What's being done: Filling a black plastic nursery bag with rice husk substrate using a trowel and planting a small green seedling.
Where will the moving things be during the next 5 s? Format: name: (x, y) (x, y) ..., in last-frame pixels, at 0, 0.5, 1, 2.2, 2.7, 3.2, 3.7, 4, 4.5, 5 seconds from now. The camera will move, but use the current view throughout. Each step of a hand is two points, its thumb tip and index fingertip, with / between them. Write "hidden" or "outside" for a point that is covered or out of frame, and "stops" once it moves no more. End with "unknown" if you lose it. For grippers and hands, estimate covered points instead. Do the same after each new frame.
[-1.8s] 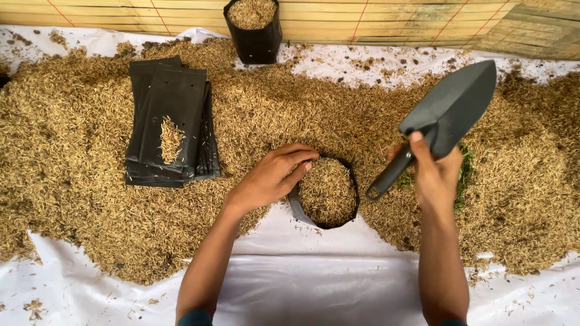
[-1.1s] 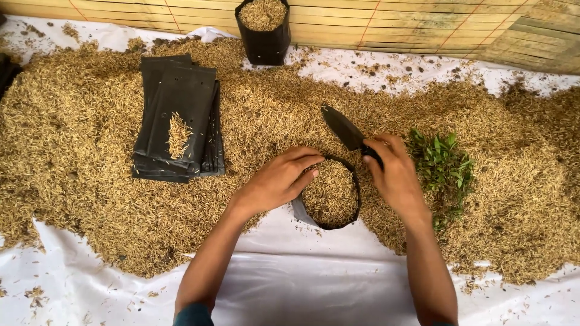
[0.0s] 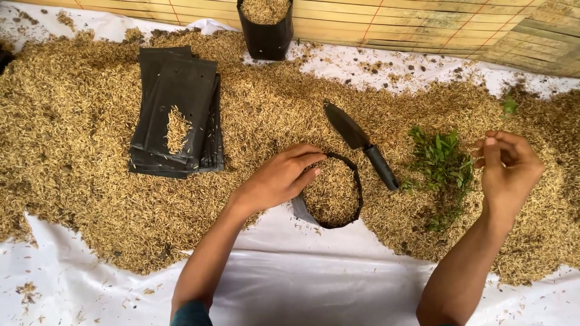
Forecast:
small green seedling: (507, 110) (450, 150) (452, 143) (531, 115) (519, 111) (475, 123) (481, 117) (431, 115) (351, 138) (342, 134)
small green seedling: hidden hidden hidden (456, 132) (448, 116) (411, 103) hidden hidden hidden hidden
left hand: (316, 171)/(323, 158) (314, 171)/(321, 158) (314, 172)/(322, 154) (433, 152)/(444, 122) (467, 143)/(464, 159) (444, 108)/(455, 115) (424, 161)/(422, 160) (415, 141)/(424, 121) (351, 154)/(357, 142) (336, 154)/(343, 139)
right hand: (489, 141)/(490, 133) (462, 159)/(458, 151) (466, 150)/(466, 142) (516, 138)/(521, 135) (498, 135)/(505, 128) (475, 145)/(480, 135) (478, 145)/(486, 134) (433, 142)/(441, 128) (357, 157)/(357, 150) (351, 158)/(347, 152)

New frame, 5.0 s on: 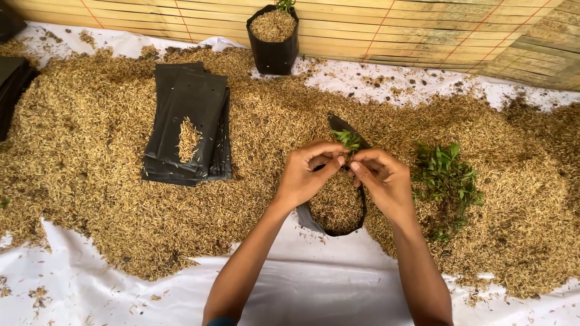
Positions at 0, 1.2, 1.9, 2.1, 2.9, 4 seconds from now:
small green seedling: (347, 142) (341, 152) (345, 147) (347, 148) (334, 153) (340, 180)
left hand: (342, 161)/(348, 147) (337, 167)/(343, 161) (336, 163)/(343, 154) (336, 164)/(343, 154) (323, 168)/(330, 162) (326, 187)/(335, 178)
right hand: (356, 166)/(352, 159) (345, 183)/(340, 172) (347, 185)/(342, 167) (354, 178)/(346, 168) (373, 201)/(340, 197) (360, 197)/(349, 191)

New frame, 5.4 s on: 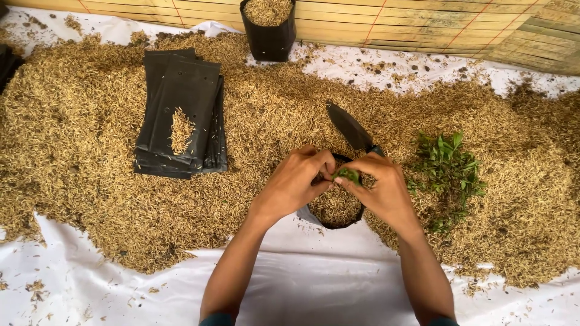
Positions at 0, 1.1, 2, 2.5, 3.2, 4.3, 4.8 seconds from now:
dark gray garden trowel: (364, 142) (364, 142) (368, 140) (399, 108) (385, 99) (417, 110) (388, 157)
small green seedling: (346, 176) (336, 182) stops
left hand: (323, 185)/(330, 172) (322, 190)/(324, 182) (314, 178)/(322, 171) (311, 169)/(320, 158) (314, 171)/(316, 158) (312, 172)/(316, 163) (313, 173)/(322, 155)
right hand: (345, 181)/(340, 172) (345, 195)/(338, 187) (375, 157)/(382, 139) (418, 124)/(417, 105) (396, 103)/(390, 103) (432, 107)/(435, 106) (403, 148)/(413, 149)

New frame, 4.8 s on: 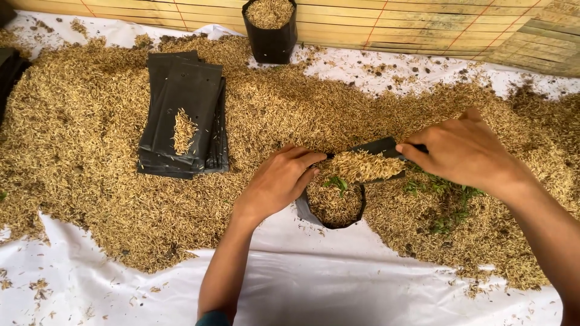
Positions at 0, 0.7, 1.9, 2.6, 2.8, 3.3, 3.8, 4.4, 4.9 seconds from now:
dark gray garden trowel: (388, 157) (430, 156) (412, 106) (405, 191) (392, 197) (430, 185) (438, 108) (408, 104) (406, 122)
left hand: (313, 173)/(322, 155) (313, 178)/(327, 161) (310, 182)/(314, 176) (303, 205)/(312, 201) (304, 205)/(311, 200) (309, 204)/(313, 199) (307, 195)/(312, 191) (299, 188)/(305, 181) (302, 188)/(305, 159)
right hand: (404, 149)/(415, 149) (446, 146)/(458, 149) (420, 101)/(425, 101) (425, 182)/(422, 182) (408, 191)/(424, 203) (447, 180)/(459, 175) (446, 103)/(461, 122) (416, 101)/(424, 102) (421, 120)/(422, 112)

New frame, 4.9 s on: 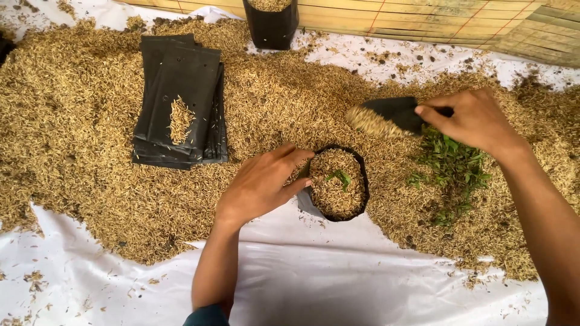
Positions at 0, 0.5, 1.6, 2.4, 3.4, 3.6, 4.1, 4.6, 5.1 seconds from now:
dark gray garden trowel: (408, 113) (390, 145) (433, 135) (429, 139) (405, 154) (417, 152) (430, 143) (422, 137) (421, 135)
left hand: (303, 180)/(306, 150) (322, 203)/(318, 138) (327, 161)/(336, 140) (323, 183)/(327, 143) (330, 209)/(341, 136) (335, 209)/(347, 137) (329, 185)/(324, 120) (325, 174)/(319, 113) (322, 159)/(314, 106)
right hand: (424, 111)/(424, 103) (398, 135)/(412, 120) (436, 130)/(433, 120) (426, 133)/(427, 125) (395, 151)/(395, 140) (411, 146)/(410, 137) (425, 146)/(427, 129) (420, 133)/(417, 133) (417, 129)/(414, 132)

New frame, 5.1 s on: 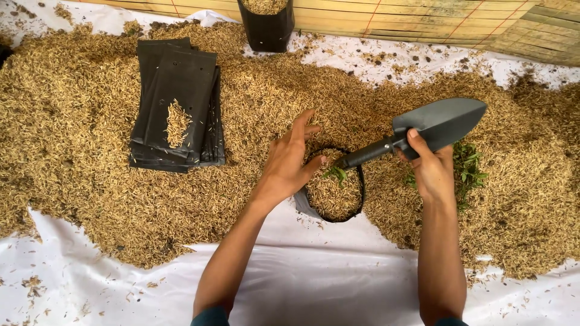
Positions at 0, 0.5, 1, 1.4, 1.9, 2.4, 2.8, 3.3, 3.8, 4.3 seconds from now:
dark gray garden trowel: (416, 134) (439, 136) (449, 139) (434, 139) (441, 145) (427, 145) (418, 153) (429, 147) (419, 142) (421, 136)
left hand: (318, 158)/(309, 106) (320, 163)/(304, 106) (313, 162)/(306, 112) (314, 157)/(314, 119) (312, 181)/(320, 124) (321, 186)/(326, 129) (318, 198)/(331, 132) (329, 197)/(335, 132) (325, 180)/(331, 123) (323, 171)/(329, 121)
right hand: (412, 128)/(409, 131) (435, 137)/(445, 117) (443, 139)/(462, 121) (431, 129)/(433, 118) (431, 148)/(438, 133) (419, 143)/(417, 141) (412, 148)/(407, 146) (422, 153)/(422, 142) (411, 137)/(407, 136) (418, 130)/(413, 125)

